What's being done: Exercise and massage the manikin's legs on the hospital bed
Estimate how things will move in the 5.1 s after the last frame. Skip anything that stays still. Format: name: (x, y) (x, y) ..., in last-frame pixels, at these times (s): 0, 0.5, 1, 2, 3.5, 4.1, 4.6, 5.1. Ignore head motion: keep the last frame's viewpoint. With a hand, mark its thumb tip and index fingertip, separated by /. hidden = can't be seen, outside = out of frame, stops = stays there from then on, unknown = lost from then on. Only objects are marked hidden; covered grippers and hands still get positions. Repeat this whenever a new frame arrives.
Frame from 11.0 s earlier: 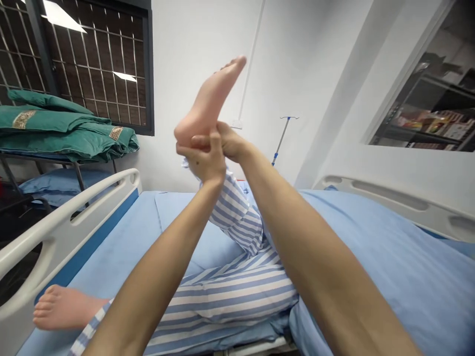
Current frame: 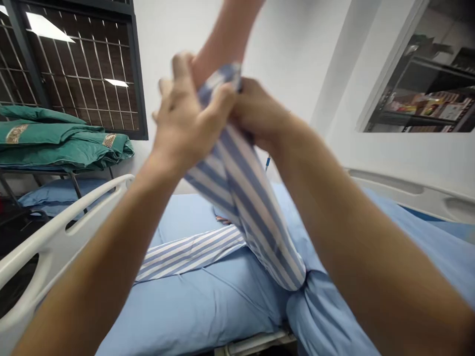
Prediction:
manikin's left leg in striped pajamas: (241, 188) (182, 222) (197, 296) (180, 224) (200, 297) (201, 268) (234, 202) (177, 220)
left hand: (216, 84)/(192, 76) (150, 147)/(124, 113) (89, 303)/(87, 302) (133, 167)/(122, 162) (96, 318)/(94, 312) (95, 248)/(99, 239) (198, 108)/(181, 99) (139, 165)/(127, 146)

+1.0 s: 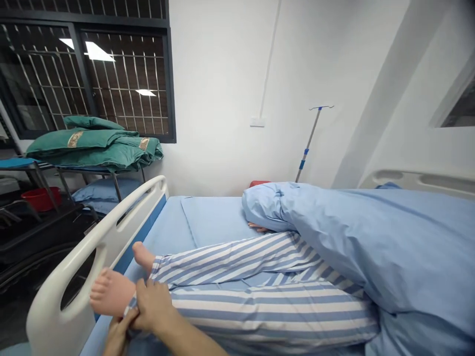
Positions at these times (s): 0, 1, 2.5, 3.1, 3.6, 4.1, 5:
manikin's left leg in striped pajamas: (249, 314) (232, 227) (254, 318) (257, 285) (291, 208) (231, 223) (246, 317)
left hand: (141, 304)/(138, 302) (219, 164)/(197, 159) (144, 319)/(141, 311) (155, 249)/(153, 240) (320, 84)/(275, 81) (218, 162)/(196, 142) (140, 325)/(142, 303)
right hand: (133, 322)/(137, 290) (210, 176)/(205, 164) (141, 332)/(143, 305) (144, 260)/(152, 238) (300, 97)/(278, 113) (197, 173)/(203, 154) (141, 341)/(142, 303)

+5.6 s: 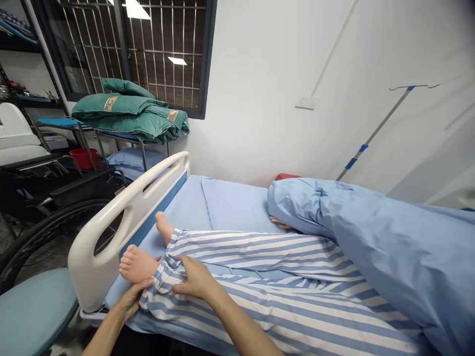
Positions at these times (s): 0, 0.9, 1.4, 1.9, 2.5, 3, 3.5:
manikin's right leg in striped pajamas: (249, 250) (249, 250) (249, 250) (249, 250) (247, 248) (239, 247) (253, 249)
left hand: (155, 280)/(159, 264) (153, 291)/(155, 279) (146, 322)/(136, 302) (189, 262)/(192, 262) (192, 270)/(191, 269) unknown
right hand: (173, 292)/(176, 260) (176, 302)/(184, 280) (175, 302)/(183, 280) (196, 269)/(191, 266) (172, 238)/(176, 224) (155, 233)/(163, 215) (186, 234)/(184, 226)

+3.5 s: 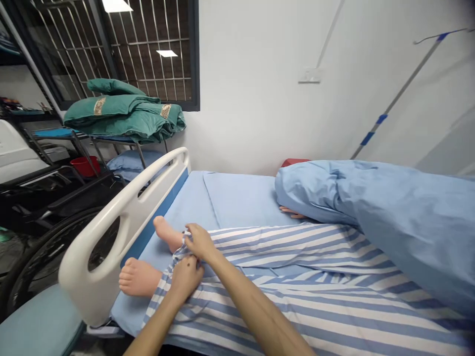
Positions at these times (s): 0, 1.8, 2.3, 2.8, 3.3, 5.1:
manikin's right leg in striped pajamas: (263, 246) (277, 198) (281, 190) (267, 220) (262, 212) (271, 215)
left hand: (198, 264)/(198, 261) (233, 231)/(224, 221) (241, 234)/(234, 224) (199, 211)/(200, 205) (202, 212)/(202, 203) (201, 208)/(202, 200)
right hand: (189, 237)/(186, 228) (290, 225)/(292, 214) (295, 226)/(301, 210) unknown

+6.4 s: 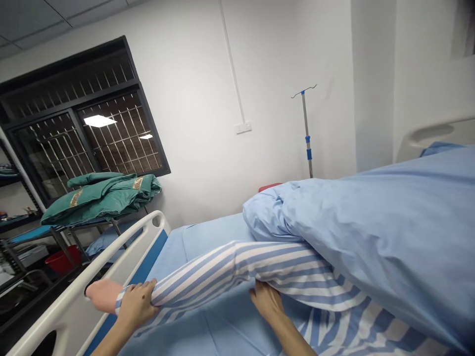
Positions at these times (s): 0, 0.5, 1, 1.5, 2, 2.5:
manikin's right leg in striped pajamas: (236, 263) (232, 279) (236, 286) (231, 299) (230, 301) (219, 305)
left hand: (153, 306)/(158, 286) (144, 322)/(152, 298) (152, 330)/(157, 310) (153, 330)/(158, 311) stops
right hand: (255, 288)/(254, 281) (256, 306)/(254, 301) (257, 315)/(257, 306) (253, 318)/(256, 319) (243, 322)/(242, 319) (217, 287)/(214, 289)

